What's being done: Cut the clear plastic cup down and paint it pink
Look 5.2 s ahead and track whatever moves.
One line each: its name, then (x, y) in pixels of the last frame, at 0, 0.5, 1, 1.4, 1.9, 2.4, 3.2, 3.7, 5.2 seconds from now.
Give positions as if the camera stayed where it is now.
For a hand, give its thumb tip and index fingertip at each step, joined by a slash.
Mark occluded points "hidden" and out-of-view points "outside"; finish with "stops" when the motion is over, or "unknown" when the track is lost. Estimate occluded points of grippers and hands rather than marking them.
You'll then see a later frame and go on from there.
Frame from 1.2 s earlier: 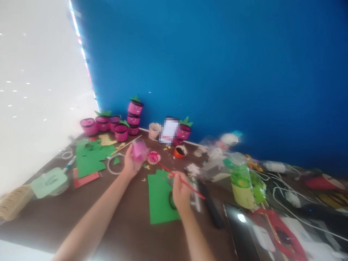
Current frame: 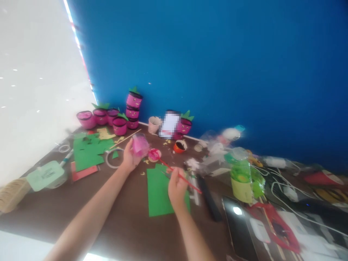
red paintbrush: (179, 176) (179, 177) (181, 178) (186, 176) (174, 190) (166, 185) (171, 191) (160, 183) (156, 186)
right hand: (176, 169)/(170, 171) (175, 170)/(169, 170) (179, 171)/(171, 171) (187, 172)/(180, 171) (171, 185)/(166, 179) (162, 179)/(158, 174) (164, 180)/(160, 177) (158, 178)/(154, 173) (154, 180)/(149, 176)

